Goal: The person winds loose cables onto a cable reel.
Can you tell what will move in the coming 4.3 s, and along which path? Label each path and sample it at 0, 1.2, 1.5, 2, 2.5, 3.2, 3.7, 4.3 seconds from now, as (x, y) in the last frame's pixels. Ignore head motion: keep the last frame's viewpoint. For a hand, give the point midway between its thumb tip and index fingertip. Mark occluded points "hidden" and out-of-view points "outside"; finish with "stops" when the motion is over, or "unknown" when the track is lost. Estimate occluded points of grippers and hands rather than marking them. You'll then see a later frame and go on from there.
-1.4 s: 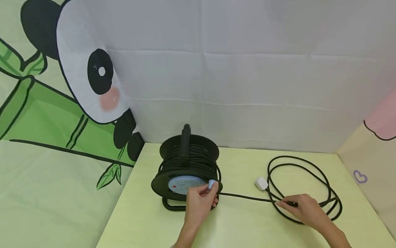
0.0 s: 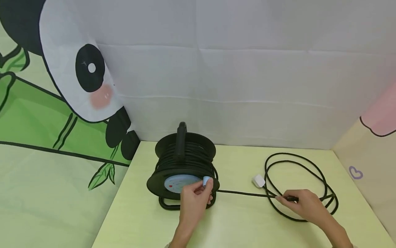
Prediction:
black cable with white plug: (292, 193) (297, 207) (296, 207) (292, 199) (290, 192) (290, 190) (291, 186) (289, 183)
left hand: (208, 184) (166, 179) (164, 179) (177, 182) (208, 186) (212, 197) (193, 203) (170, 203)
right hand: (273, 200) (307, 217) (310, 217) (297, 206) (275, 195) (267, 193) (273, 188) (286, 186)

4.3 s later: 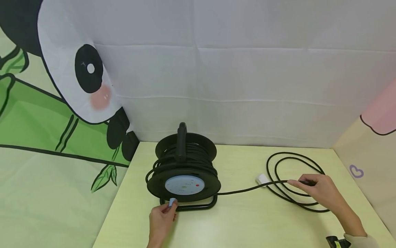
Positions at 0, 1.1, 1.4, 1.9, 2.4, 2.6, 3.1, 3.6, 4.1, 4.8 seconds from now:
black cable with white plug: (291, 182) (298, 187) (297, 185) (291, 183) (290, 185) (287, 186) (294, 178) (300, 179) (297, 183) (293, 190)
left hand: (172, 204) (151, 184) (157, 181) (171, 180) (189, 183) (195, 183) (216, 192) (215, 198) (200, 207) (181, 209)
right hand: (288, 185) (277, 197) (270, 196) (256, 197) (247, 198) (245, 198) (256, 191) (257, 187) (260, 187) (270, 194)

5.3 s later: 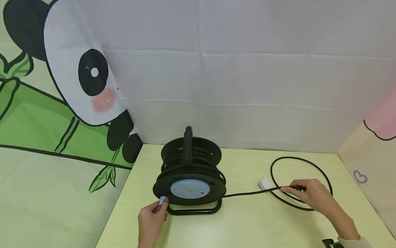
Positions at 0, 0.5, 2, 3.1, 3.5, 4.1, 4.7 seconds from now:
black cable reel with blue socket face: (190, 177) (190, 177) (186, 180) (192, 178) (190, 178) (183, 181) (185, 180)
black cable with white plug: (291, 187) (289, 186) (280, 185) (282, 177) (298, 178) (295, 191) (288, 186)
left hand: (162, 201) (157, 193) (180, 192) (219, 194) (217, 202) (192, 215) (167, 208)
right hand: (280, 191) (281, 190) (238, 184) (257, 182) (282, 182) (280, 195) (279, 188)

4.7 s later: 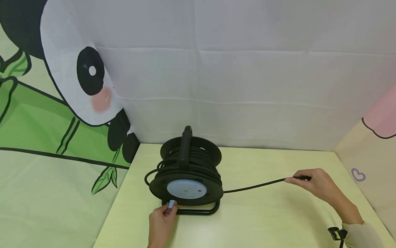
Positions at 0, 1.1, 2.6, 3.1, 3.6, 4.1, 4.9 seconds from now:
black cable reel with blue socket face: (187, 177) (194, 173) (192, 175) stops
black cable with white plug: (291, 178) (285, 175) (267, 186) (260, 189) (253, 190) (252, 193) (243, 197)
left hand: (171, 206) (169, 180) (216, 193) (219, 202) (205, 207) (194, 208) (179, 205)
right hand: (283, 181) (283, 179) (262, 190) (260, 193) (256, 197) (249, 199) (242, 195)

